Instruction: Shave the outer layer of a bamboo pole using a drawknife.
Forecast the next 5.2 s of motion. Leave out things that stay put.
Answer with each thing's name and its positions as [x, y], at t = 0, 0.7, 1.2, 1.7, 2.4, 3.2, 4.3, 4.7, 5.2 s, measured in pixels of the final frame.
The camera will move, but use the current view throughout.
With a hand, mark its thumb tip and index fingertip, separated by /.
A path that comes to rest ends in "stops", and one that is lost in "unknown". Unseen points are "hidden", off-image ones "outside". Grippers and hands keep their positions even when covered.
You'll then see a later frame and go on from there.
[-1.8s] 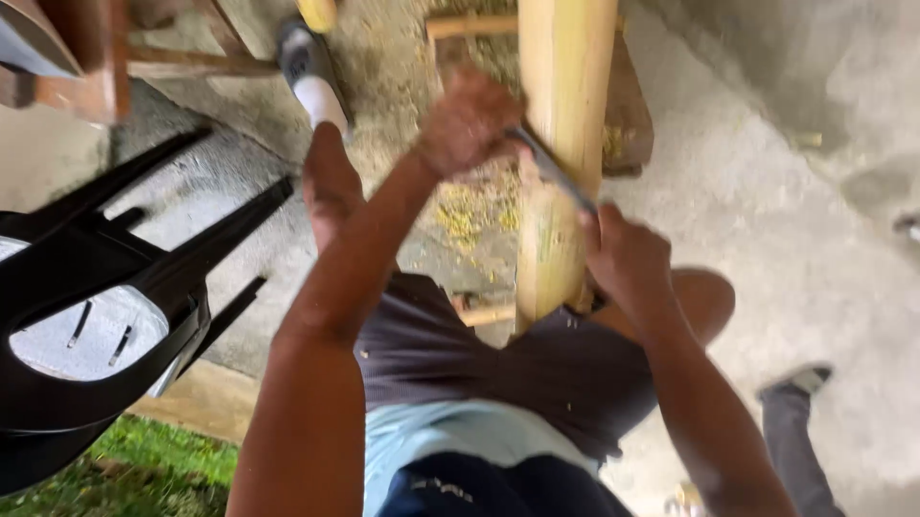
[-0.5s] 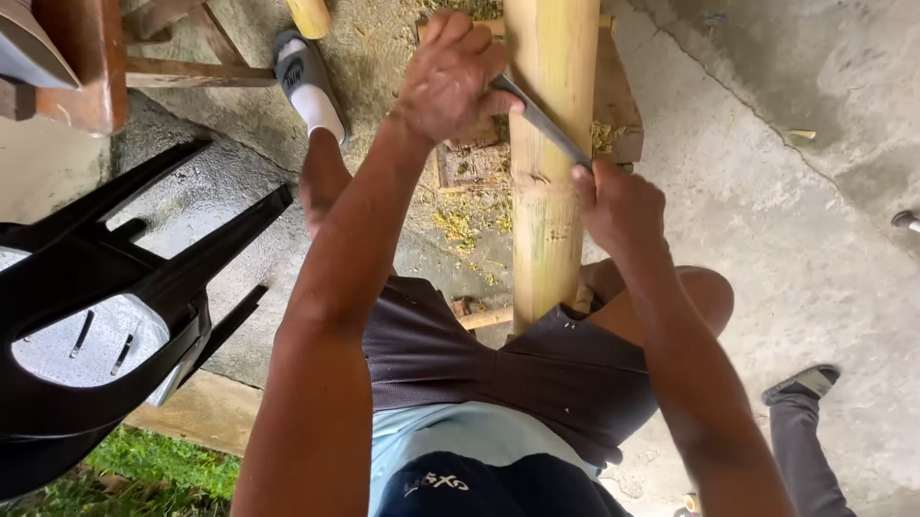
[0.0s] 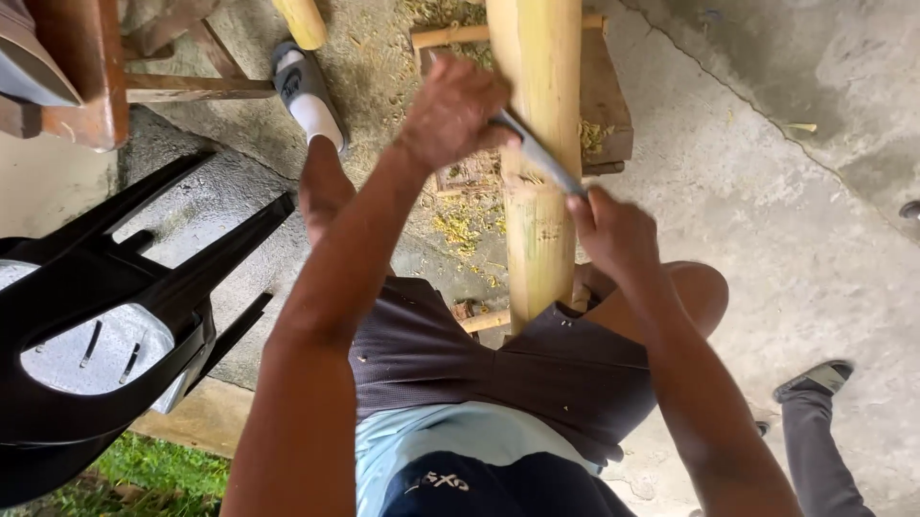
long metal blade with dark handle (drawknife): [546, 161] [547, 160] [543, 171] [550, 177] [540, 197] [548, 203] [546, 194] [545, 217] [555, 255]
left hand: [524, 146]/[508, 118] [523, 146]/[500, 107] [522, 156]/[515, 107] [532, 157]/[509, 120] [522, 167]/[500, 127] [500, 183]/[478, 157] [454, 197]/[447, 211] [464, 212]/[447, 230] [458, 224]/[453, 231]
right hand: [572, 206]/[586, 218] [572, 199]/[587, 209] [566, 209]/[578, 220] [567, 210]/[584, 220] [560, 216]/[574, 225] [566, 216]/[587, 227] [600, 204]/[612, 203] [593, 227]/[604, 228] [599, 242]/[611, 241]

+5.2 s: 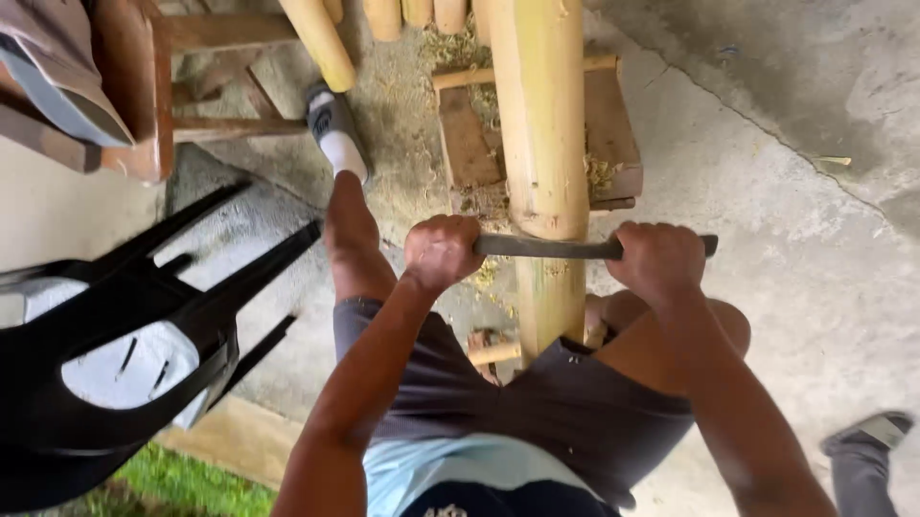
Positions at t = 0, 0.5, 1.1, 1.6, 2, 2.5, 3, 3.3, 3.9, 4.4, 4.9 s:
long metal blade with dark handle (drawknife): [568, 250] [563, 175] [562, 160] [560, 207] [554, 196] [553, 202] [554, 211] [570, 176] [578, 180] [579, 188] [543, 151]
left hand: [470, 218]/[464, 226] [468, 177]/[455, 190] [464, 169]/[452, 186] [476, 163]/[456, 186] [484, 146]/[453, 160] [477, 136]/[453, 157] [467, 169]/[455, 169] [474, 159]/[461, 165] [494, 181]/[480, 185] [487, 172]/[471, 187] [482, 182]/[476, 187]
right hand: [615, 236]/[627, 235] [611, 208]/[630, 200] [609, 183]/[629, 191] [607, 215]/[618, 218] [595, 210]/[611, 208] [591, 213]/[608, 220] [593, 239]/[617, 227] [746, 279]/[752, 266] [728, 277]/[731, 273] [776, 274]/[783, 275] [566, 163]/[581, 116]

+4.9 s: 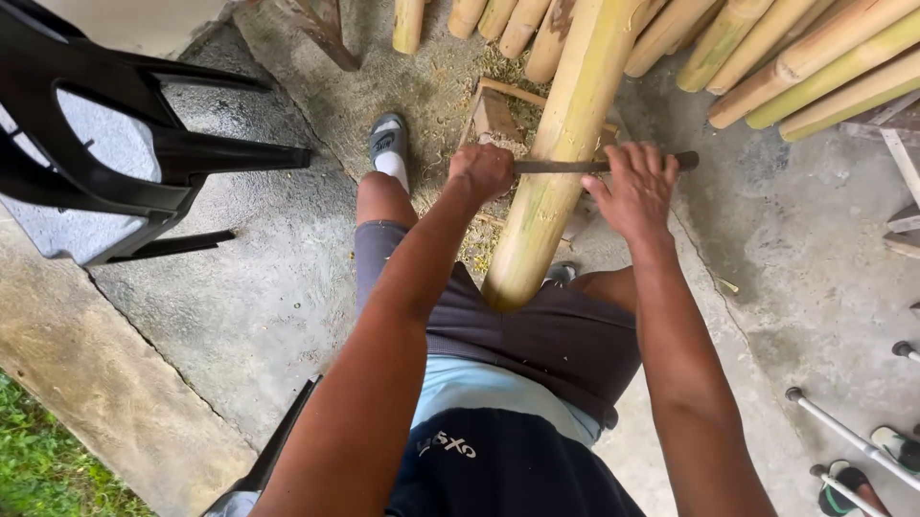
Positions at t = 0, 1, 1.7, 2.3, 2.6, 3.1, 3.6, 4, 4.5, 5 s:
long metal blade with dark handle (drawknife): [572, 167] [574, 172] [555, 201] [558, 287] [560, 331] [576, 294] [595, 222] [595, 217] [594, 216] [584, 234]
left hand: [509, 167]/[497, 172] [540, 167]/[518, 154] [528, 195]/[516, 175] [523, 281]/[505, 265] [510, 316]/[501, 304] [514, 268]/[509, 258] [534, 191]/[519, 187] [533, 177]/[514, 186] [528, 183]/[513, 189] [529, 199]/[510, 202]
right hand: [588, 183]/[614, 154] [585, 188]/[607, 202] [578, 207]/[607, 225] [565, 295]/[588, 308] [569, 342]/[589, 343] [605, 301]/[622, 304] [624, 237]/[638, 236] [621, 235]/[637, 241] [616, 238]/[632, 240] [614, 256]/[626, 248]

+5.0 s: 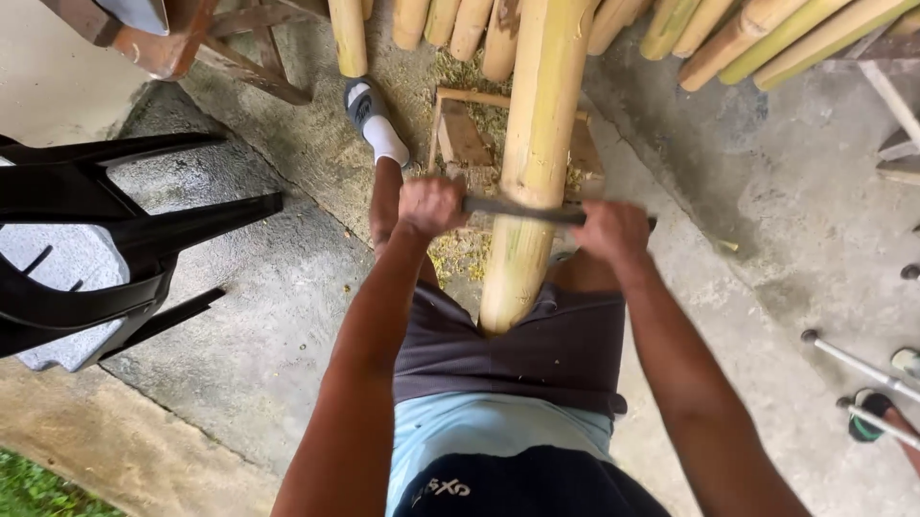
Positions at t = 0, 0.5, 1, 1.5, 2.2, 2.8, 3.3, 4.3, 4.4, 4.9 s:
long metal blade with dark handle (drawknife): [535, 213] [535, 193] [536, 188] [536, 181] [507, 278] [509, 214] [506, 221] [508, 226] [511, 200] [511, 198]
left hand: [470, 192]/[452, 199] [468, 185]/[454, 180] [460, 184]/[462, 161] [453, 175]/[458, 153] [440, 267]/[435, 243] [457, 200]/[428, 201] [460, 195]/[429, 192] [469, 187]/[442, 182] [471, 173]/[446, 168] [483, 153]/[461, 142]
right hand: [571, 228]/[581, 217] [571, 201]/[587, 199] [580, 197]/[588, 193] [583, 189]/[584, 187] [541, 276]/[552, 275] [545, 227]/[551, 226] [538, 235]/[544, 229] [534, 240]/[538, 233] [533, 230]/[537, 225] [522, 238]/[530, 238]

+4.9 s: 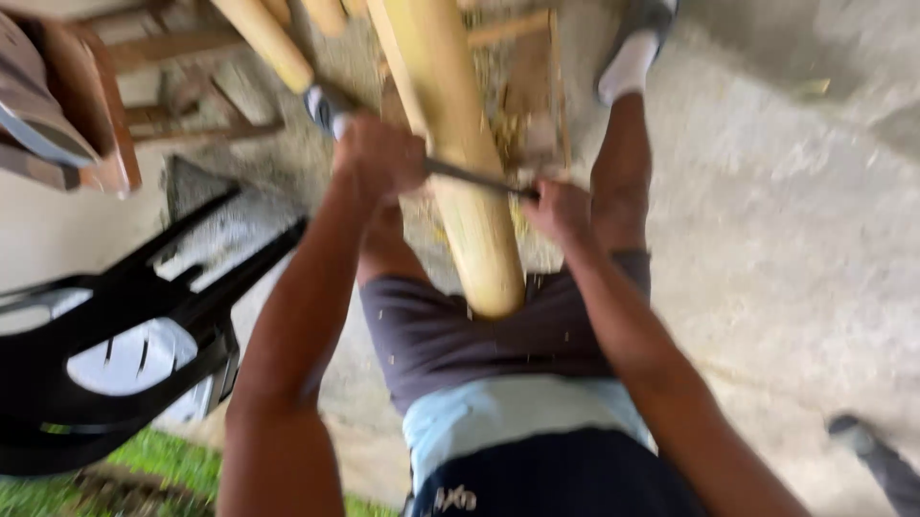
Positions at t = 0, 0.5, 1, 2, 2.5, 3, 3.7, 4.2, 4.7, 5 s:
long metal blade with dark handle (drawknife): [486, 181] [491, 199] [491, 184] [518, 197] [520, 185] [522, 203] [527, 245] [528, 241] [513, 179] [530, 250]
left hand: [420, 164]/[397, 160] [427, 178]/[418, 174] [427, 163]/[416, 159] [445, 200]/[430, 218] [449, 200]/[438, 210] [456, 207]/[437, 223] [466, 256]/[449, 259] [470, 256]/[451, 255] [445, 203]/[429, 205] [468, 258]/[453, 264]
right hand: [525, 206]/[534, 202] [523, 205]/[529, 208] [532, 193]/[540, 193] [565, 184]/[569, 175] [568, 178]/[578, 176] [568, 190]/[581, 189] [571, 235]/[578, 229] [575, 240]/[586, 237] [563, 174]/[568, 163] [577, 233]/[581, 230]

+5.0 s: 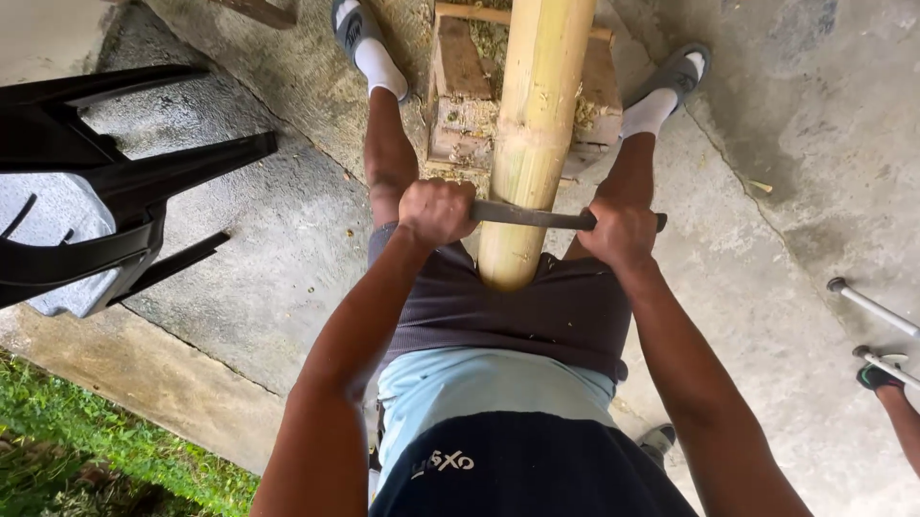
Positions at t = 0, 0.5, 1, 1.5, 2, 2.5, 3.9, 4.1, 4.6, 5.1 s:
long metal blade with dark handle (drawknife): [539, 218] [547, 193] [552, 164] [550, 130] [544, 164] [552, 146] [555, 172] [547, 132] [542, 137] [539, 120]
left hand: [476, 205]/[457, 206] [485, 185]/[465, 187] [488, 143]/[460, 161] [474, 144]/[454, 150] [468, 167]/[455, 162] [487, 180]/[468, 177] [496, 210]/[479, 203] [492, 197]/[471, 199] [484, 193]/[471, 186] [473, 166]/[470, 159]
right hand: [585, 218]/[590, 217] [591, 205]/[599, 202] [597, 168]/[608, 166] [594, 130]/[604, 121] [594, 140]/[606, 128] [588, 136]/[604, 125] [587, 150]/[608, 134] [588, 140]/[602, 131] [587, 122]/[597, 111] [581, 69]/[597, 71]

